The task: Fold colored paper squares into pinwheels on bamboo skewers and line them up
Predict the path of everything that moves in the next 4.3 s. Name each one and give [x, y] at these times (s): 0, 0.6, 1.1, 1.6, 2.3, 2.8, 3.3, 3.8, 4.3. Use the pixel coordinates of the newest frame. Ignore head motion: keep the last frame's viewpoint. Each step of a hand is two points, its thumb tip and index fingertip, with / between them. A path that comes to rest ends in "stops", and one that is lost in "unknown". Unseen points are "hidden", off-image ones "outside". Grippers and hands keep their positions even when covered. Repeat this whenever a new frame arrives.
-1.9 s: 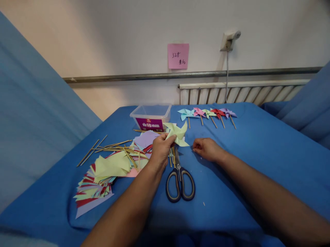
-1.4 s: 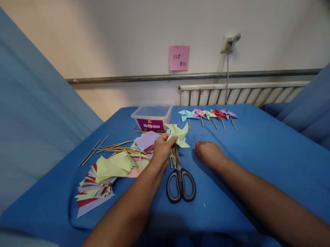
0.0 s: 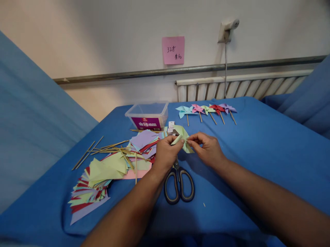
right hand: [189, 142]/[188, 142] [190, 142]/[188, 142] [190, 142]/[187, 143] [191, 141]/[189, 142] [190, 142]/[188, 142] [190, 142]/[188, 143] [189, 143]/[186, 132] [189, 144]/[189, 143] [187, 143]/[186, 143]

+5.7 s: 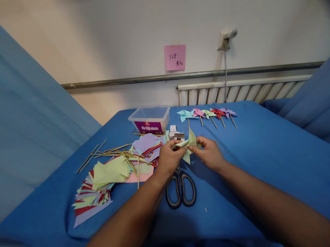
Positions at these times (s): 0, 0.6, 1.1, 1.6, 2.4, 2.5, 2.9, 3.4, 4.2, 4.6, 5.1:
light green paper pinwheel: [189, 144] [192, 134] [184, 135] [175, 139] [162, 132] [162, 133] [162, 133] [169, 134] [179, 140] stops
bamboo skewer: hidden hidden hidden hidden hidden hidden [177, 152] [180, 172] [192, 163] [190, 163] [188, 162]
left hand: [189, 147]/[185, 145] [186, 149]/[183, 141] [191, 148]/[189, 140] [181, 140]/[178, 139] [164, 133]/[161, 132] [164, 134]/[162, 133] [165, 134]/[162, 133] [172, 135]/[169, 134] [183, 142]/[179, 141] stops
right hand: [188, 146]/[189, 147] [198, 139]/[197, 139] [189, 146]/[186, 140] [184, 157]/[177, 146] [170, 155]/[173, 151] [172, 153]/[173, 150] [181, 155]/[179, 152] [174, 170]/[176, 165] [186, 145]/[187, 149] [185, 147]/[186, 151] [184, 147]/[186, 151]

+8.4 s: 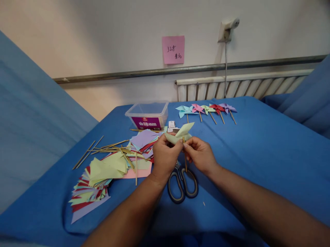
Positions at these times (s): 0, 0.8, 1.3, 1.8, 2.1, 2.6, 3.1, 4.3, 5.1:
light green paper pinwheel: [180, 136] [179, 135] [179, 135] [175, 133] [182, 135] [180, 132] [181, 138] [182, 139] [184, 142]
bamboo skewer: [185, 156] [188, 158] [187, 156] [182, 147] [189, 150] [183, 154] [177, 162] [173, 161] hidden
left hand: [183, 140]/[177, 137] [184, 138]/[177, 135] [185, 141]/[178, 135] [182, 138]/[175, 133] [180, 136]/[175, 128] [179, 134]/[179, 133] [182, 138]/[180, 135] [185, 140]/[180, 140] [188, 144]/[184, 143]
right hand: [182, 143]/[186, 149] [182, 144]/[185, 150] [182, 145]/[185, 149] [180, 149]/[183, 149] [185, 140]/[188, 144] [180, 145]/[180, 146] [187, 140]/[186, 137] [186, 139]/[188, 142] [189, 140]/[187, 138]

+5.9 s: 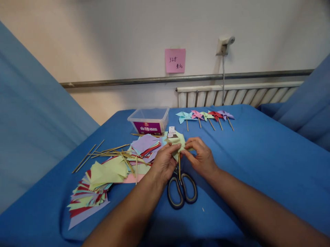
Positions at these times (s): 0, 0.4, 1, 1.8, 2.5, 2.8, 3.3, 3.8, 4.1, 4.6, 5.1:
light green paper pinwheel: [177, 144] [176, 143] [176, 139] [178, 136] [177, 136] [177, 135] [175, 137] [173, 137] [185, 125] stops
bamboo skewer: [179, 164] [180, 161] [177, 158] [180, 157] [179, 158] [179, 157] [179, 160] [175, 160] [187, 142] [187, 130] [187, 131]
left hand: [183, 144]/[179, 141] [182, 143]/[178, 140] [179, 141]/[174, 139] [173, 137]/[175, 137] [175, 137]/[175, 138] [171, 134]/[174, 136] [176, 137]/[173, 137] [175, 137]/[171, 137] [173, 136]/[173, 135] [175, 140]/[172, 138] [176, 141]/[173, 139]
right hand: [183, 152]/[184, 150] [184, 149]/[184, 150] [171, 161]/[175, 161] [177, 154]/[181, 158] [177, 155]/[180, 160] [177, 154]/[179, 158] [173, 158]/[177, 160] [171, 165]/[175, 165] [185, 144]/[185, 149] [188, 135]/[189, 137] [189, 134]/[190, 136]

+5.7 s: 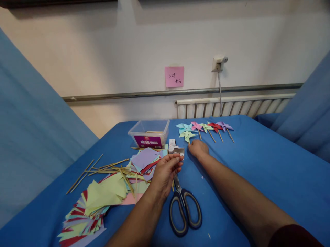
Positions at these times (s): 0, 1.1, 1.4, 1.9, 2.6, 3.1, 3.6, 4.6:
lavender paper square: [145, 158] [145, 158] [145, 158] [152, 156] [181, 154] [192, 163] [189, 162] [186, 167]
left hand: [181, 158]/[179, 155] [162, 149]/[159, 146] [156, 148]/[153, 146] [153, 160]/[151, 158] [171, 155]/[170, 156] [180, 157]/[178, 147] [184, 159]/[181, 160] [183, 161]/[183, 155]
right hand: [189, 144]/[191, 147] [192, 147]/[193, 152] [187, 167]/[188, 173] [183, 173]/[185, 177] [195, 153]/[181, 160] [194, 156]/[190, 154] [193, 157]/[192, 159] [191, 158]/[194, 160]

